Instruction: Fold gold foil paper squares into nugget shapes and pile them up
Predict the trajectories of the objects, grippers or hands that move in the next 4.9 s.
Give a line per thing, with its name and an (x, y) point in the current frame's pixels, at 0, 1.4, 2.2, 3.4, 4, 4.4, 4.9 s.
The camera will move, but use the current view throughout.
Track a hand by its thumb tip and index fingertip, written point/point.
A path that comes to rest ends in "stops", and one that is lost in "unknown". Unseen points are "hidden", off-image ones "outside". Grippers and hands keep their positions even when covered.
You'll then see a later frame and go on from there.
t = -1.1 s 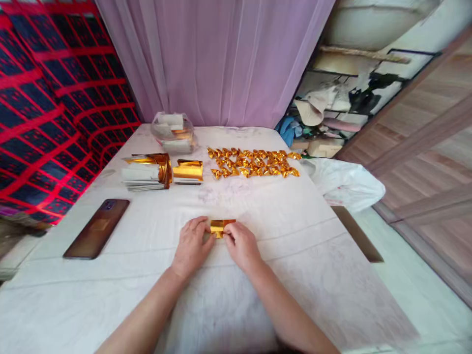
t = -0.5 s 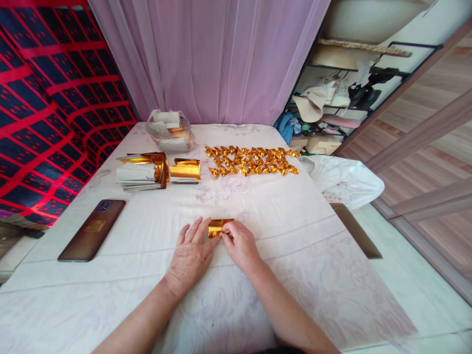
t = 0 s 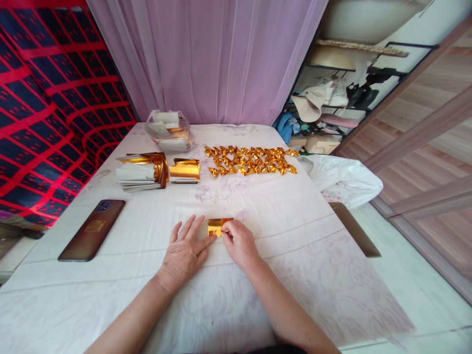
right hand: (226, 233)/(222, 234) (231, 236)/(223, 235) (230, 236)/(221, 235) (232, 241)/(229, 229) (224, 250)/(219, 235) (235, 249)/(231, 235) (234, 250)/(230, 235)

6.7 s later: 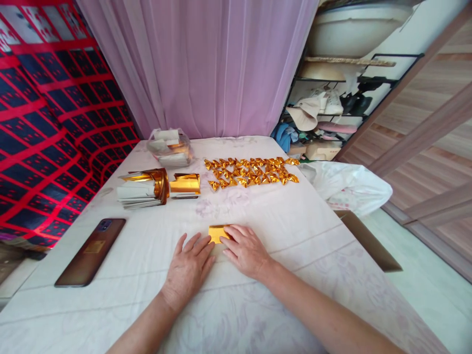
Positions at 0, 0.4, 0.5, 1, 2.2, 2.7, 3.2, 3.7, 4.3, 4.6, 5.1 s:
right hand: (223, 249)/(219, 239) (234, 241)/(232, 239) (233, 241)/(232, 239) (228, 245)/(225, 240) (225, 251)/(220, 244) (233, 248)/(230, 247) (238, 246)/(236, 250) (240, 230)/(235, 227) (237, 234)/(232, 230) (235, 236)/(231, 230) (234, 240)/(234, 241)

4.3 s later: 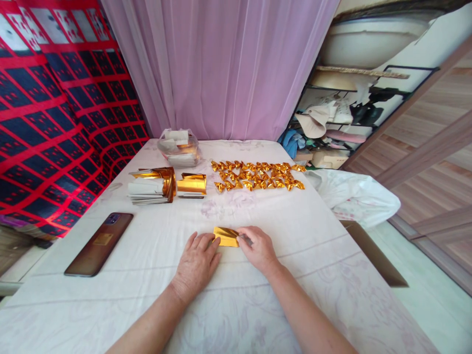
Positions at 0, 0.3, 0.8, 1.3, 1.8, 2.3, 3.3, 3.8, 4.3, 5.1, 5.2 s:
gold foil paper square: (226, 237) (227, 237) (226, 240) (232, 232) (233, 242) (230, 246) (230, 248) (231, 248) (231, 249) (229, 241) (229, 241)
left hand: (218, 253)/(221, 240) (218, 253)/(221, 241) (216, 252)/(222, 238) (213, 251)/(221, 243) (217, 257)/(225, 240) (223, 262)/(226, 246) (228, 268)/(229, 253) (227, 266)/(228, 253) (229, 276)/(228, 251) (219, 256)/(221, 238) (220, 258)/(223, 239)
right hand: (241, 237)/(236, 233) (239, 239)/(235, 232) (238, 243)/(238, 244) (244, 238)/(241, 232) (245, 237)/(242, 224) (241, 240)/(235, 224) (239, 242)/(234, 223) (255, 252)/(238, 244) (247, 262)/(236, 248) (240, 247)/(241, 251) (241, 247)/(240, 250)

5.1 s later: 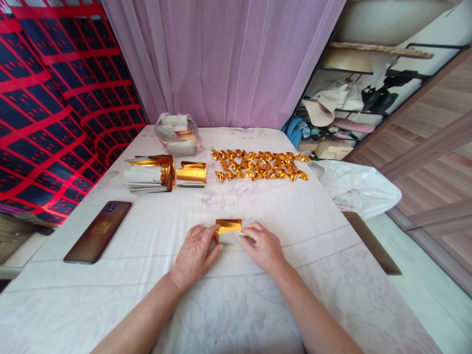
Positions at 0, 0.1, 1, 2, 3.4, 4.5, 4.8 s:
left hand: (220, 245)/(222, 228) (220, 247)/(224, 229) (237, 273)/(237, 246) (237, 272)/(238, 244) stops

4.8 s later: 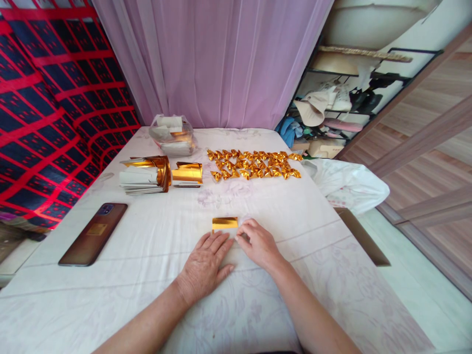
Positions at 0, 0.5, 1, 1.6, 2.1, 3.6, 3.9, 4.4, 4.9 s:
left hand: (233, 266)/(233, 241) (229, 266)/(232, 241) (219, 266)/(224, 243) (211, 266)/(216, 244) (214, 264)/(214, 246) (212, 246)/(215, 236) stops
right hand: (239, 237)/(237, 238) (238, 238)/(238, 237) (238, 238)/(237, 237) (239, 237)/(238, 238) (228, 240)/(236, 236) (239, 239)/(233, 229) (238, 239)/(230, 229) (231, 242)/(224, 232) (238, 240)/(232, 244)

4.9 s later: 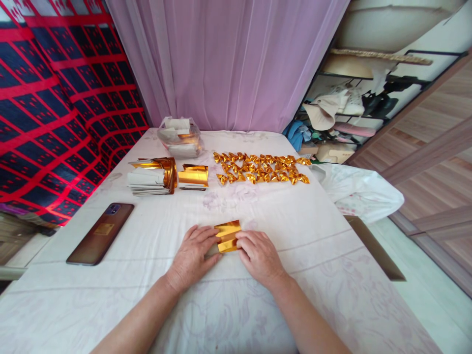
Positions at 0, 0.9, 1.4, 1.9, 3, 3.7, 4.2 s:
gold foil paper square: (228, 236) (232, 237) (232, 237) (231, 235) (233, 236) (215, 251) (220, 254)
left hand: (217, 253)/(221, 241) (223, 261)/(230, 250) (223, 257)/(228, 249) (223, 257)/(228, 248) (213, 240)/(218, 236) (211, 236)/(215, 233) (224, 238)/(225, 229)
right hand: (243, 246)/(237, 250) (249, 249)/(237, 242) (244, 254)/(237, 247) (244, 250)/(238, 247) (244, 246)/(241, 228) (245, 245)/(243, 224) (230, 238)/(227, 240)

